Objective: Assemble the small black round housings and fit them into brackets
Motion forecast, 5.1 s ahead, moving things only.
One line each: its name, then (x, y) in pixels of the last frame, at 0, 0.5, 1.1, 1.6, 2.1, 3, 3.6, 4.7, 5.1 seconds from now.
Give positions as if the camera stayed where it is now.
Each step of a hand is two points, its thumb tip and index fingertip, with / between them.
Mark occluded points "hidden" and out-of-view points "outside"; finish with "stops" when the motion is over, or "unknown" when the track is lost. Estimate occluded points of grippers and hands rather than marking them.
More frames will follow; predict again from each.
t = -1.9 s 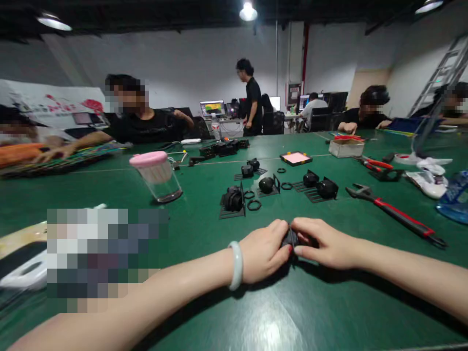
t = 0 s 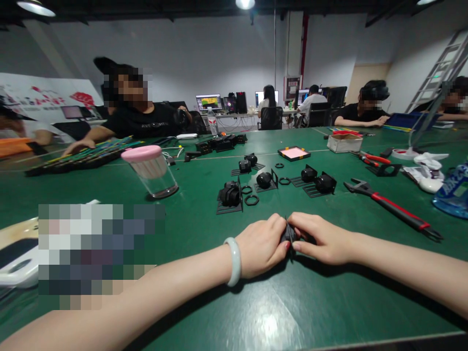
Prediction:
black round housing on slotted bracket: (289, 235) (289, 235) (286, 236) (287, 237) (303, 235) (297, 229) (283, 231) (285, 234) (301, 222)
left hand: (290, 244)/(287, 238) (290, 246)/(289, 237) (294, 260)/(290, 232) (297, 256)/(289, 226) (293, 241)/(288, 225) (290, 234)/(286, 220) (289, 246)/(286, 223) (291, 253)/(288, 232) (289, 242)/(292, 214)
right hand: (293, 249)/(301, 243) (292, 248)/(299, 240) (295, 249)/(291, 232) (300, 257)/(281, 218) (316, 224)/(288, 215) (308, 242)/(284, 208) (293, 244)/(284, 207) (289, 253)/(282, 210) (308, 203)/(292, 197)

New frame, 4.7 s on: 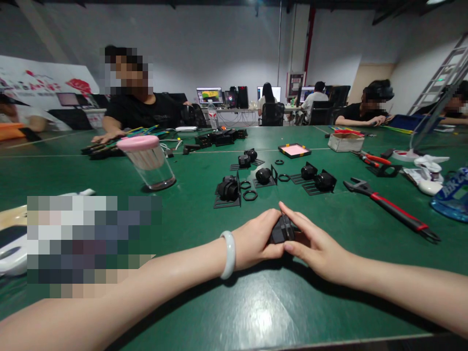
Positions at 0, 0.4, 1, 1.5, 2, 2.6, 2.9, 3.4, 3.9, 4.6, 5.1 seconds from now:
black round housing on slotted bracket: (282, 230) (299, 219) (312, 240) (291, 229) (281, 230) (281, 234) (280, 234) (281, 234) (280, 230) (282, 228) (287, 227)
left hand: (288, 249)/(286, 229) (286, 238)/(290, 210) (290, 276)/(301, 230) (292, 254)/(296, 210) (288, 243)/(291, 212) (294, 254)/(295, 220) (290, 254)/(293, 221) (289, 249)/(293, 221) (286, 244)/(290, 219) (287, 237)/(288, 217) (285, 246)/(287, 214)
right hand: (286, 249)/(281, 206) (307, 200)/(291, 193) (315, 210)/(292, 206) (309, 244)/(293, 207) (295, 241)/(283, 213) (293, 252)/(283, 222) (291, 253)/(279, 225) (292, 251)/(282, 224) (292, 245)/(281, 218) (289, 257)/(283, 209) (299, 241)/(285, 207)

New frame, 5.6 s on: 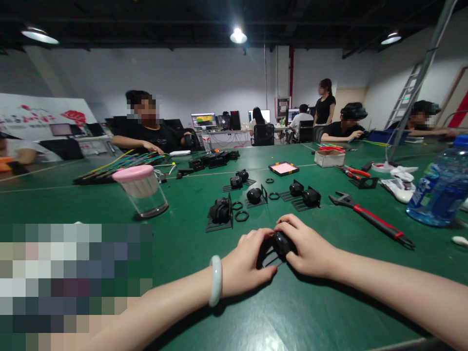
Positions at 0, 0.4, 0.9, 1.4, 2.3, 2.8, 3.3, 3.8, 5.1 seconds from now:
black round housing on slotted bracket: (278, 246) (282, 248) (311, 231) (322, 218) (322, 210) (322, 210) (322, 211) (315, 215) (328, 211)
left hand: (273, 271)/(278, 238) (276, 279)/(281, 243) (276, 282)/(284, 254) (277, 281)/(285, 257) (278, 280)/(285, 260) (278, 281)/(284, 261) (276, 278)/(283, 255) (269, 255)/(272, 233) (283, 214)/(273, 199)
right hand: (291, 252)/(275, 236) (294, 251)/(282, 241) (327, 232)/(307, 221) (336, 219)/(319, 206) (333, 214)/(323, 203) (334, 214)/(321, 197) (334, 216)/(323, 203) (320, 211)/(309, 191) (269, 218)/(268, 200)

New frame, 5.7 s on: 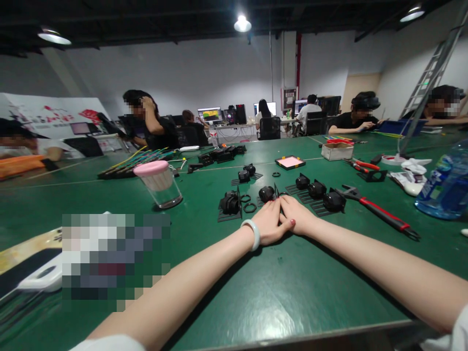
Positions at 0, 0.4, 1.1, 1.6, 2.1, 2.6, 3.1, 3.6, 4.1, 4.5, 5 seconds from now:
black round housing: (267, 194) (262, 225) (261, 236) (259, 237) (262, 238) (263, 242) (263, 241) (265, 241) (264, 240) (267, 240) (268, 241)
black slotted bracket: (275, 194) (271, 227) (271, 243) stops
black ring nut: (284, 197) (283, 228) (287, 243) hidden hidden hidden hidden hidden hidden hidden hidden
left hand: (296, 224)/(284, 201) (297, 294)/(286, 249) (257, 233)/(255, 210) (266, 256)/(264, 226) (262, 251)/(264, 230) (261, 255)/(268, 232) (260, 254)/(269, 232) (260, 253)/(270, 232) (260, 252)/(271, 231) (267, 254)/(272, 229) (268, 256)/(272, 230)
right hand: (278, 213)/(276, 205) (285, 256)/(280, 251) (278, 258)/(284, 243) (277, 259)/(267, 217) (276, 259)/(266, 220) (277, 259)/(267, 219) (277, 260)/(267, 219) (277, 259)/(267, 219) (277, 259)/(267, 219) (277, 261)/(265, 221) (282, 252)/(276, 230)

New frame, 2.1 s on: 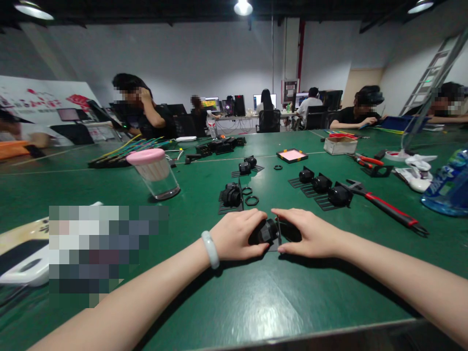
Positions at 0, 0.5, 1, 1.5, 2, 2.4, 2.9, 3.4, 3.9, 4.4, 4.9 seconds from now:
black round housing: (268, 231) (270, 235) (270, 234) (271, 234) (271, 233) (275, 234) (275, 234) (274, 234) (270, 237) (269, 242) (270, 242)
left hand: (266, 245)/(268, 223) (265, 249)/(272, 225) (264, 248)/(273, 225) (264, 247)/(275, 225) (265, 246)/(276, 224) (272, 248)/(278, 223) (273, 250)/(277, 223) (273, 250)/(278, 218) (280, 268)/(277, 216) (283, 265)/(278, 233) (281, 265)/(280, 231)
right hand: (282, 253)/(271, 213) (282, 253)/(271, 212) (282, 254)/(271, 212) (282, 253)/(271, 212) (283, 253)/(272, 212) (283, 256)/(270, 213) (287, 246)/(281, 224) (286, 245)/(282, 232) (285, 247)/(281, 235) (284, 254)/(279, 239) (289, 248)/(293, 234)

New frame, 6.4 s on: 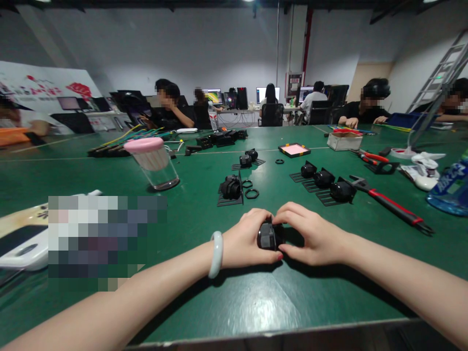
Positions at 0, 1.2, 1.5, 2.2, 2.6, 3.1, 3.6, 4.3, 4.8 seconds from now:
right hand: (287, 249)/(275, 231) (287, 249)/(280, 231) (285, 247)/(281, 228) (279, 231)/(278, 226) (279, 233)/(279, 227) (280, 237)/(279, 229) (279, 223)/(281, 230) (279, 237)/(279, 224) (290, 251)/(278, 230)

